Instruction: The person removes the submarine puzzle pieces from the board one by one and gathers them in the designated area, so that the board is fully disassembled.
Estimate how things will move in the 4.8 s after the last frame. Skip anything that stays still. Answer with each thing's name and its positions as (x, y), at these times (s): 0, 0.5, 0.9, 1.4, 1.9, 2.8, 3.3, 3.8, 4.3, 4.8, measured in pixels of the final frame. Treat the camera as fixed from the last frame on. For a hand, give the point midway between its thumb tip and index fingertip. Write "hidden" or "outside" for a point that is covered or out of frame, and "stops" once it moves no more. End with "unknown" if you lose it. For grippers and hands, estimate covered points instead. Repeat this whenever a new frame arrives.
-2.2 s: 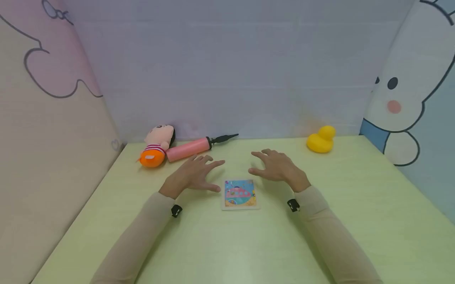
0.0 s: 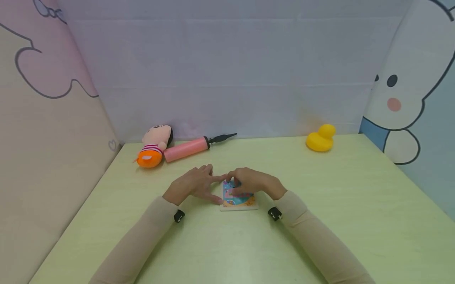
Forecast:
blue and purple corner puzzle piece: (228, 185) (228, 185) (228, 185) (227, 184) (233, 180) (252, 175) (259, 177) (262, 179) stops
right hand: (228, 187) (227, 186) (227, 185) (226, 184) (232, 176) (252, 171) (259, 173) (263, 175) stops

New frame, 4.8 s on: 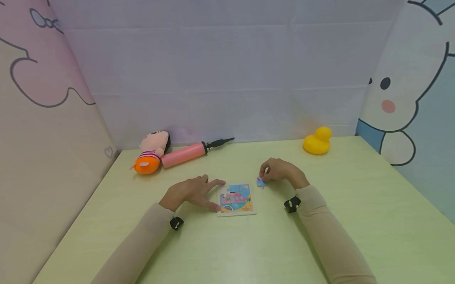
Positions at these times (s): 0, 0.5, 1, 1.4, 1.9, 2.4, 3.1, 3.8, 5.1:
blue edge puzzle piece: (235, 189) (235, 189) (235, 189) (235, 189) (235, 189) (233, 189) (234, 188) (236, 185) (263, 177)
right hand: (261, 180) (260, 178) (252, 179) (241, 186) (231, 193) (230, 193) (229, 193) (235, 184) (262, 176)

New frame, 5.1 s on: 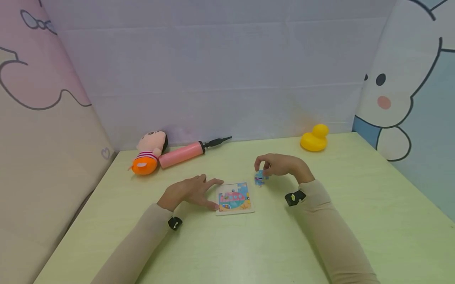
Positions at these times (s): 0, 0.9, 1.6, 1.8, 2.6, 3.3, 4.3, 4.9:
blue edge puzzle piece: (261, 175) (272, 179) stops
right hand: (259, 174) (270, 179) (271, 180) (271, 179) (262, 177) (246, 187) (241, 191) (239, 192)

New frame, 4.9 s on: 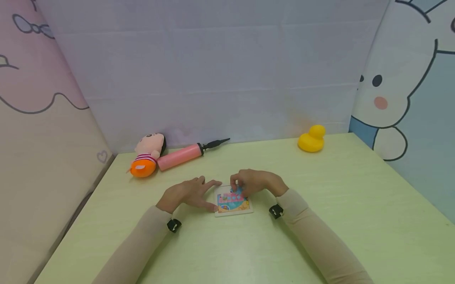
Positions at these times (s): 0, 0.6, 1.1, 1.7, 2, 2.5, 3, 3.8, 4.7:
light blue corner puzzle piece: (239, 189) (239, 190) (246, 184) (267, 174) (274, 175) (283, 180) (287, 183) stops
right hand: (237, 194) (238, 193) (244, 185) (264, 172) (270, 172) (281, 175) (284, 178) (285, 178) (268, 174)

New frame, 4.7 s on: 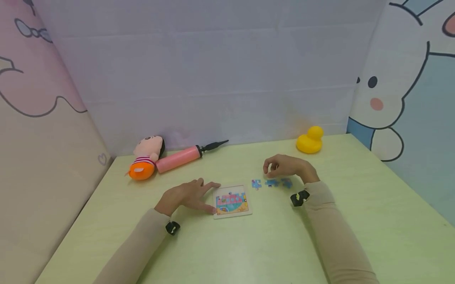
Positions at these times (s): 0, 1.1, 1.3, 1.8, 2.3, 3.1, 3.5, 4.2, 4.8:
pink and blue edge puzzle piece: (220, 200) (220, 200) (220, 200) (221, 201) (221, 201) (222, 199) (229, 195) (252, 190) (259, 197)
right hand: (266, 175) (229, 195) (225, 200) (223, 202) (223, 202) (223, 198) (230, 192) (254, 188) (261, 194)

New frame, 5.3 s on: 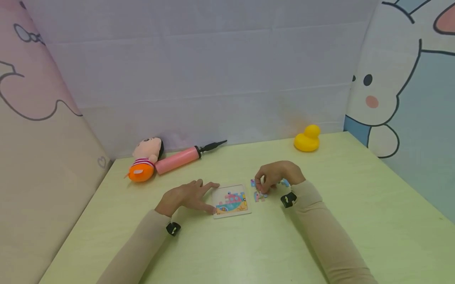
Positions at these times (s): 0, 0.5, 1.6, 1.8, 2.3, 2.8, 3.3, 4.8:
pink puzzle piece: (231, 199) (231, 199) (231, 199) (231, 198) (231, 198) (231, 197) (232, 196) (250, 190)
right hand: (261, 192) (259, 191) (233, 198) (231, 199) (231, 199) (231, 199) (231, 196) (248, 184)

